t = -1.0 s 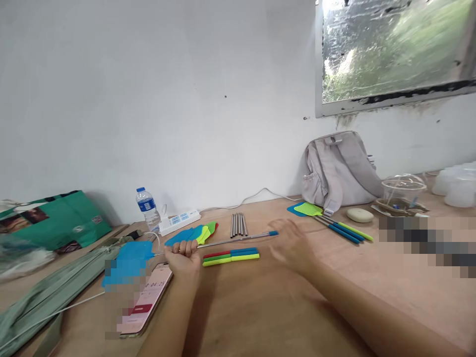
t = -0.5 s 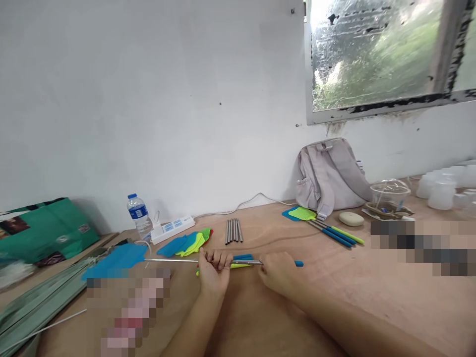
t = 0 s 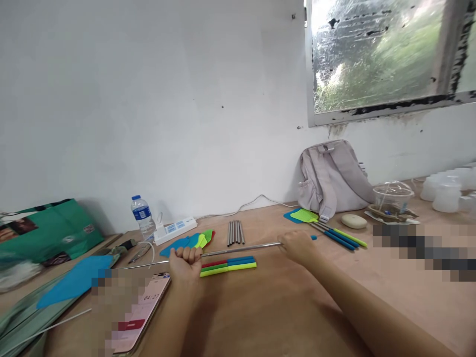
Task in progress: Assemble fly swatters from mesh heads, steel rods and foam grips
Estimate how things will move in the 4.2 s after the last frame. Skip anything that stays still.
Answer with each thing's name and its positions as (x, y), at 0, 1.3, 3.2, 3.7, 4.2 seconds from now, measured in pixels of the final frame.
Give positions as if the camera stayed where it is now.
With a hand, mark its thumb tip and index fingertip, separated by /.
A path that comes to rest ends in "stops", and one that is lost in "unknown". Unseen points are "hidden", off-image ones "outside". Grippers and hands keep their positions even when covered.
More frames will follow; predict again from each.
blue telescopic fly swatter: (186, 260) (207, 250) hidden (244, 244) (241, 247)
left hand: (177, 246)/(179, 262) (146, 244)/(166, 239) unknown
right hand: (281, 244)/(282, 248) (315, 230)/(318, 235) unknown

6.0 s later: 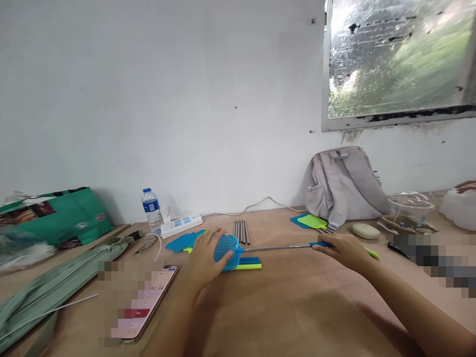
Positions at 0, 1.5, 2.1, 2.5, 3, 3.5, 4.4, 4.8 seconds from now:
blue telescopic fly swatter: (271, 248) (261, 264) (260, 267) (259, 262) (257, 251) (261, 258) (264, 257) (319, 225)
left hand: (230, 252)/(225, 232) (254, 269)/(247, 272) (259, 270)/(252, 273) (259, 265)/(255, 263) (222, 246)/(219, 240) (229, 255)/(224, 244) (232, 245)/(234, 245) (206, 245)/(206, 251)
right hand: (315, 247)/(324, 250) (304, 258)/(309, 260) (295, 264)/(306, 272) (292, 261)/(296, 263) (297, 256)/(299, 255) (295, 259)/(304, 271) (294, 265)/(288, 261) (339, 236)/(334, 231)

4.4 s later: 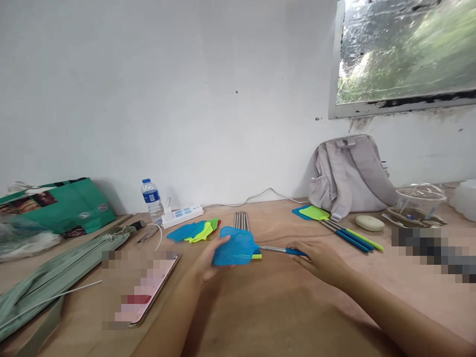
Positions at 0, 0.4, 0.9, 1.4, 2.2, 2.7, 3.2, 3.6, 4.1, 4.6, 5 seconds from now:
blue telescopic fly swatter: (263, 248) (320, 216) (332, 224) (328, 227) stops
blue mesh swatter head: (182, 232) (182, 232) (182, 232) (182, 232) (182, 232) (184, 230) (194, 229) (198, 224) (225, 240) (236, 249) (236, 251)
telescopic steel rod: (248, 220) (248, 220) (248, 220) (248, 220) (264, 225) (282, 226) (283, 227) (286, 226) (286, 226) (284, 240) (284, 246)
left hand: (231, 235)/(234, 235) (205, 235)/(205, 241) (205, 239)/(206, 245) (207, 239)/(210, 248) (189, 239)/(191, 224) (191, 241)/(190, 228) (191, 243)/(200, 227) (196, 235)/(203, 230) (214, 230)/(209, 225) (228, 235)/(222, 227) (234, 238)/(225, 227)
right hand: (294, 256)/(287, 251) (340, 228)/(335, 223) (328, 233)/(322, 230) (258, 232)/(252, 232) (271, 230)/(268, 232) (288, 232)/(288, 239) (287, 235)/(286, 236) (288, 236)/(286, 229) (296, 237)/(293, 235) (295, 247)/(290, 243) (296, 250)/(291, 249)

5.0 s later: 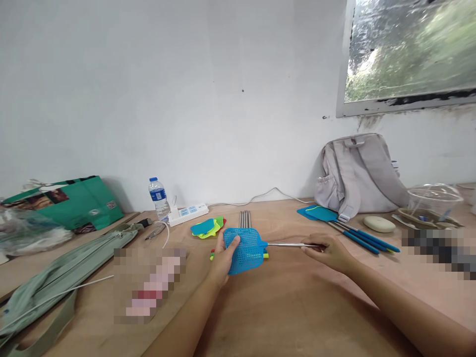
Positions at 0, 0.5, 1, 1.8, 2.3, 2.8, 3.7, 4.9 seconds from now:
blue mesh swatter head: (244, 249) (248, 252) (245, 214) (182, 234) (188, 239) (193, 238) (205, 229) (202, 255)
telescopic steel rod: (294, 245) (295, 250) (287, 234) (230, 234) (232, 235) (237, 236) (257, 241) (254, 264)
blue foam grip: (253, 248) (253, 248) (253, 248) (253, 249) (263, 235) (293, 228) (294, 252) (282, 271)
left hand: (241, 236)/(231, 226) (251, 248)/(233, 226) (216, 227)/(227, 221) (217, 229)/(214, 233) (217, 232)/(213, 237) (224, 233)/(219, 238) (240, 236)/(235, 240) (229, 240)/(229, 265)
right hand: (303, 249)/(298, 249) (300, 252)/(305, 259) (294, 241)/(292, 247) (262, 244)/(262, 250) (273, 231)/(274, 242) (306, 228)/(304, 233) (287, 254)/(277, 246) (272, 274)/(268, 269)

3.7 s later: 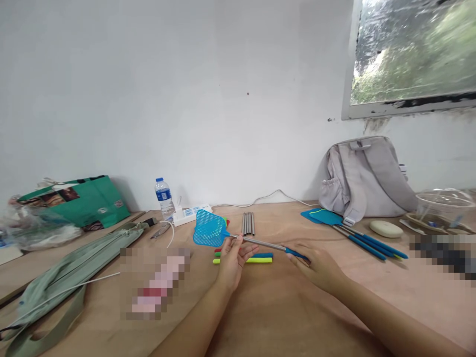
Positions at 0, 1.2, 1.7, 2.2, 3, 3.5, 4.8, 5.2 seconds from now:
blue mesh swatter head: (210, 229) (206, 255) (208, 260) (209, 257) (212, 252) (236, 232) (205, 228) (186, 228)
telescopic steel rod: (260, 243) (258, 266) (254, 273) (252, 273) (258, 267) (272, 250) (258, 238) (244, 247)
blue foam grip: (297, 255) (286, 274) (279, 280) (274, 283) (279, 278) (289, 261) (297, 249) (281, 263)
left hand: (244, 238)/(238, 241) (233, 241)/(233, 266) (236, 250)/(236, 274) (238, 250)/(236, 274) (251, 248)/(249, 272) (258, 246)/(257, 243) (232, 229)/(228, 230) (234, 232)/(243, 245)
right hand: (290, 257)/(280, 248) (275, 276)/(272, 272) (269, 282)/(271, 285) (263, 284)/(267, 289) (271, 281)/(263, 276) (282, 260)/(275, 256) (289, 248)/(283, 244) (276, 261)/(274, 260)

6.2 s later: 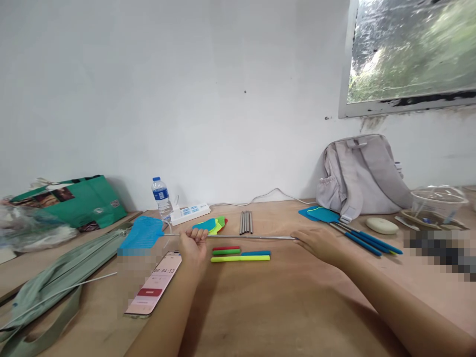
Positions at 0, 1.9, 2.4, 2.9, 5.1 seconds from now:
blue mesh swatter head: (142, 236) (135, 244) (143, 233) (162, 229) (169, 235)
telescopic steel rod: (234, 237) (249, 240) (252, 232) (267, 229) (283, 230)
left hand: (181, 228)/(188, 239) (172, 233)/(175, 243) (177, 227)/(183, 232) (163, 227)/(181, 220) (164, 235)/(161, 230)
right hand: (295, 242)/(293, 241) (339, 241)/(335, 237) (348, 231)/(355, 236) unknown

